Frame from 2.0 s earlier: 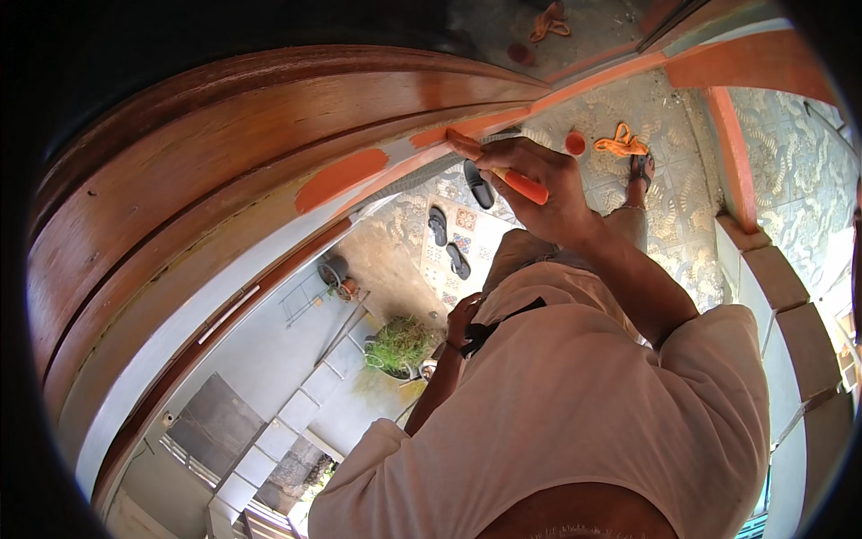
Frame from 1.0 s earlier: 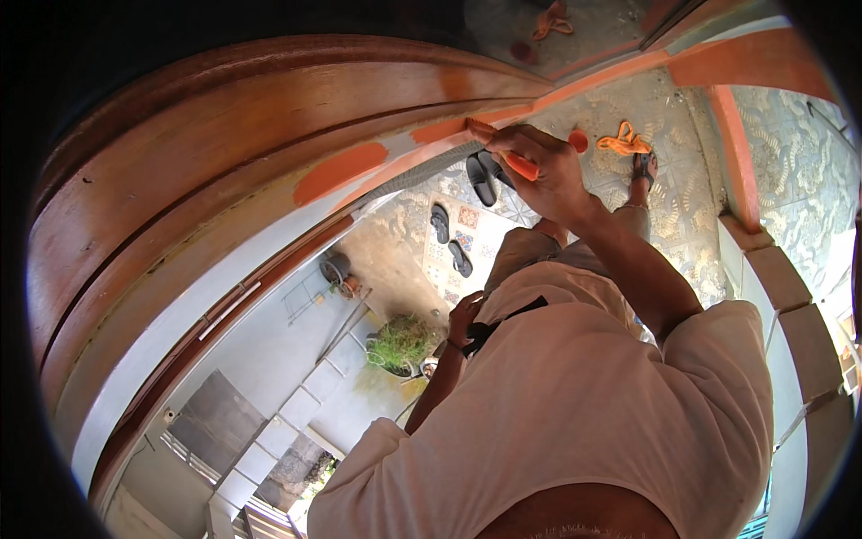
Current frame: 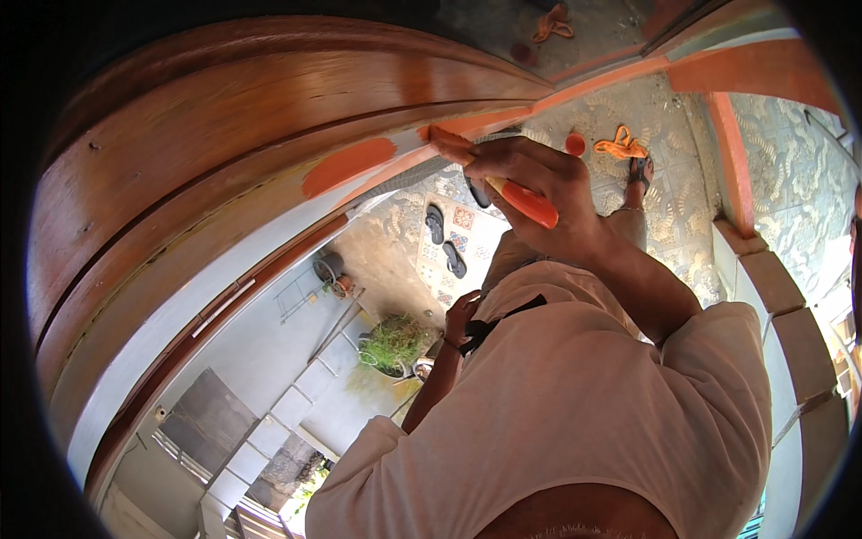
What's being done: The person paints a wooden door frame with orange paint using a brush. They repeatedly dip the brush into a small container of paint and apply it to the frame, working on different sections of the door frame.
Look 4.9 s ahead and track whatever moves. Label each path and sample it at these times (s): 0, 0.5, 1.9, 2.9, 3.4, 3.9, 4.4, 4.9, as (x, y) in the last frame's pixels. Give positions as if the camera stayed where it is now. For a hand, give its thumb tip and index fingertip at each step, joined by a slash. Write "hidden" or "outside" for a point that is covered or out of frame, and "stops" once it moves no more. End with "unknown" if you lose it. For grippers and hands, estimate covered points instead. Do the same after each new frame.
paintbrush with orange-tipped handle: (489, 174) (474, 189) (484, 177) (469, 203) (468, 219) (477, 230) (492, 191) (453, 221)
left hand: (475, 305)/(478, 292) (477, 299)/(479, 289) (479, 299)/(479, 288) (479, 297)/(480, 285) (480, 298)/(481, 285) (484, 298)/(485, 287) (506, 241)/(506, 237) (529, 235)/(528, 233)
right hand: (486, 185)/(473, 169) (472, 203)/(459, 180) (485, 190)/(472, 171) (476, 215)/(463, 204) (470, 226)/(458, 216) (485, 232)/(472, 221) (489, 196)/(484, 186) (441, 219)/(440, 213)

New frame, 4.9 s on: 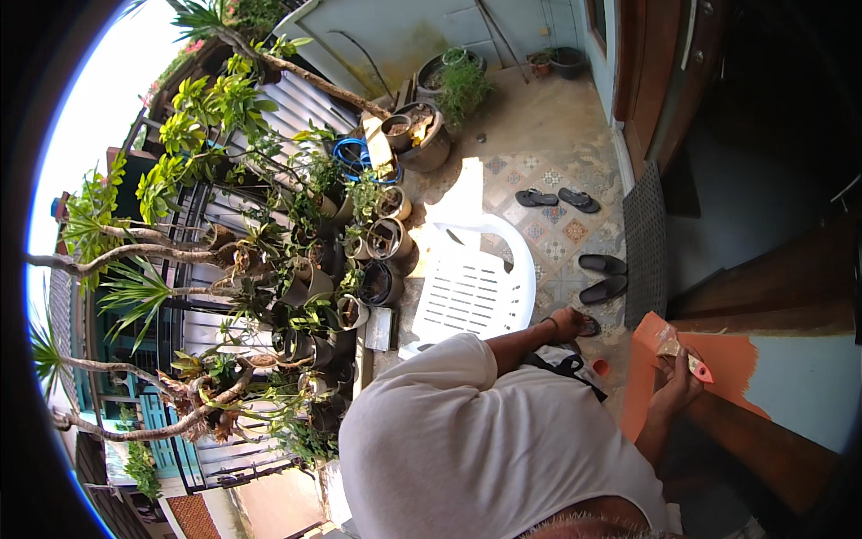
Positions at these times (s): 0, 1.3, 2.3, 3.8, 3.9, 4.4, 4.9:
paintbrush with orange-tipped handle: (676, 352) (681, 256) (677, 264) (692, 279) (694, 300) (709, 406) (750, 388)
white plastic chair: (471, 290) (471, 290) (471, 290) (452, 267) (463, 255) (475, 222) (475, 222)
left hand: (584, 332)/(581, 328) (593, 294)/(592, 289) (507, 249)/(483, 228) (459, 226)/(452, 229) (459, 222)/(447, 222) (540, 222)/(528, 205) (555, 286)/(558, 275)
right hand: (685, 350)/(683, 344) (688, 252)/(688, 252) (686, 259)/(686, 261) (695, 278)/(694, 279) (702, 303)/(698, 304) (706, 415)/(714, 419) (745, 388)/(757, 384)

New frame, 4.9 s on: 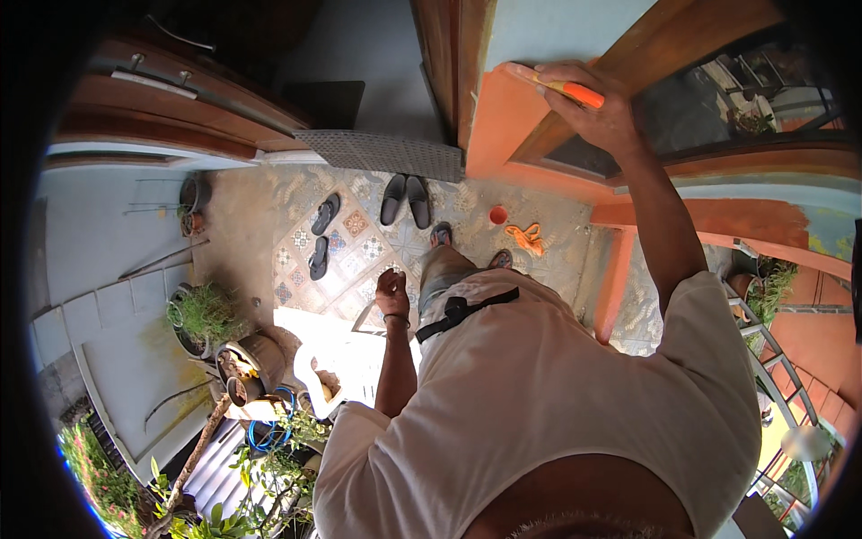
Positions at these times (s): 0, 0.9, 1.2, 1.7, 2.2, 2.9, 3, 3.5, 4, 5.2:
paintbrush with orange-tipped handle: (550, 84) (521, 103) (612, 22) (531, 82) (583, 40) (507, 116) (495, 134) (532, 114) (572, 109) (806, 93)
left hand: (403, 273)/(392, 268) (399, 240)/(393, 240) (395, 239)/(390, 238) (398, 233)/(394, 232) (394, 239)/(391, 238) (395, 246)/(393, 246) (394, 250)/(392, 249) (392, 250)/(390, 249) (395, 240)/(392, 237) (399, 250)/(395, 244)
right hand: (548, 89)/(547, 73) (525, 103)/(521, 95) (598, 23)/(603, 8) (526, 96)/(518, 94) (571, 40)/(555, 30) (504, 128)/(504, 129) (494, 143)/(497, 143) (530, 118)/(520, 110) (573, 112)/(564, 107) unknown

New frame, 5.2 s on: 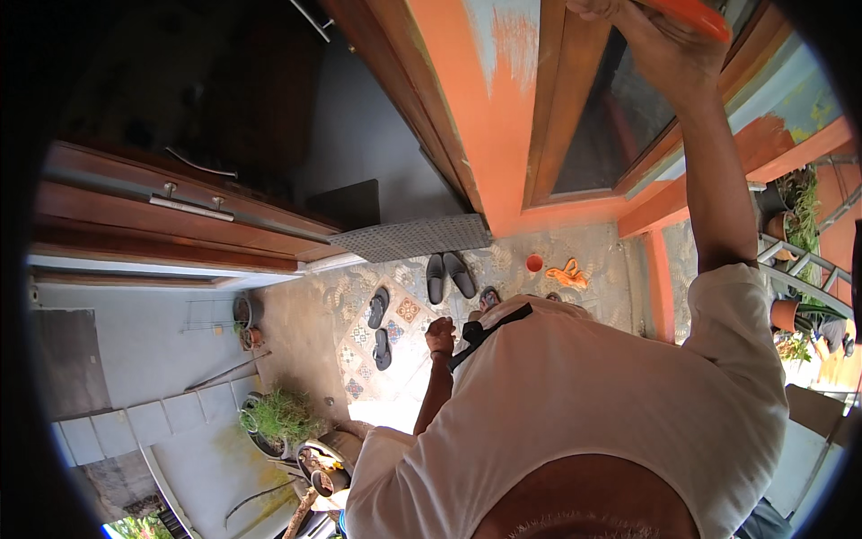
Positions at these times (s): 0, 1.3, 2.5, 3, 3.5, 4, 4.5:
paintbrush with orange-tipped handle: (653, 7) (592, 95) (518, 102) (501, 129) (499, 76) (518, 42) (548, 74)
left hand: (451, 318)/(446, 314) (452, 319)/(449, 318) (463, 314)/(458, 312) stops
right hand: outside (573, 105)/(576, 90) (511, 109)/(500, 100) (519, 151)/(509, 146) (516, 93)/(504, 85) (524, 64)/(504, 47) (546, 103)/(545, 92)

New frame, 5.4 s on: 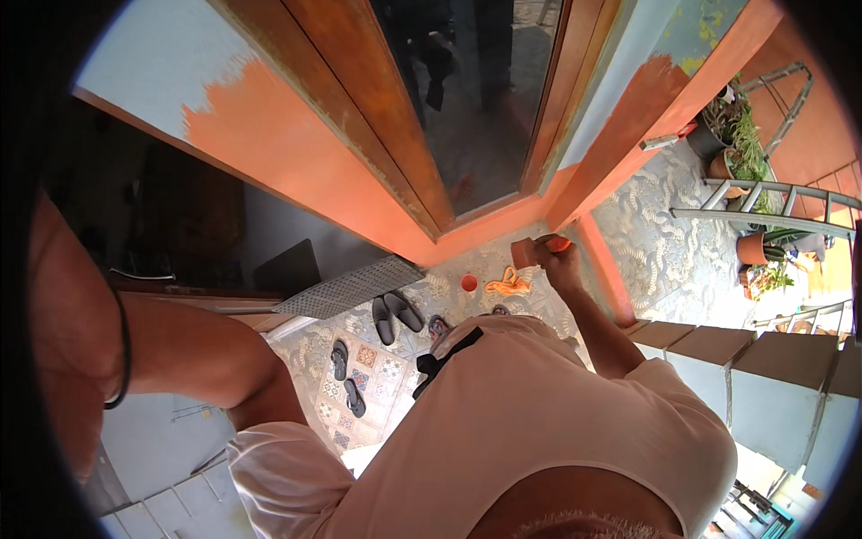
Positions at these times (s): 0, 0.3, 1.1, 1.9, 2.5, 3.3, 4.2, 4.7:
paintbrush with orange-tipped handle: (541, 249) (554, 254) (553, 261) (517, 252) (536, 248) (575, 278) (549, 305) (560, 307)
left hand: (159, 216)/(166, 180) (227, 78)/(242, 35) (185, 74)/(206, 26) unknown
right hand: (536, 246)/(536, 247) (548, 253)/(548, 252) (547, 259)/(549, 258) (538, 233)/(524, 243) (573, 234)/(548, 243) (587, 263)/(579, 270) (556, 300)/(551, 303) (570, 300)/(565, 303)

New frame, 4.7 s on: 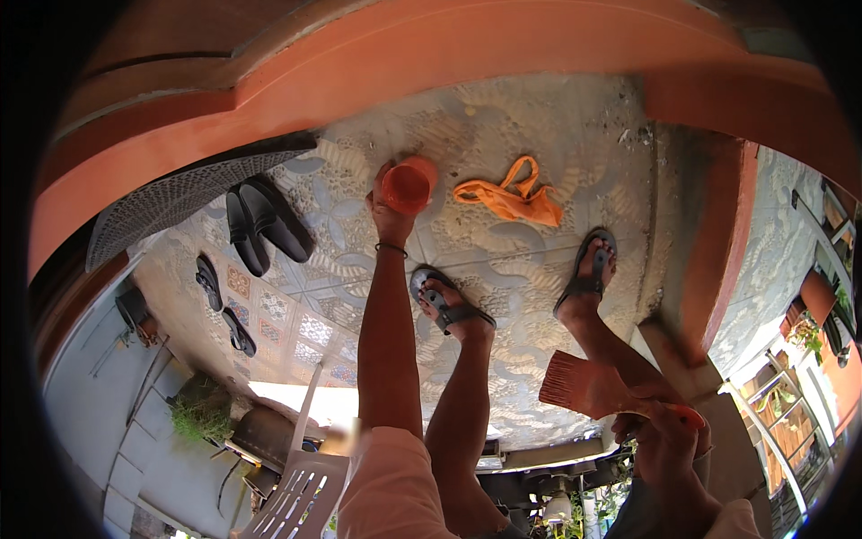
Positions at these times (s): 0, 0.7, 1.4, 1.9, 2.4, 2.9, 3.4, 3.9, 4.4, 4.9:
small orange paint cup: (407, 187) (408, 217) hidden hidden hidden hidden hidden hidden hidden hidden
left hand: (430, 205)/(392, 166) (456, 227)/(412, 185) unknown
right hand: (656, 404)/(637, 389) (676, 387)/(654, 370) unknown

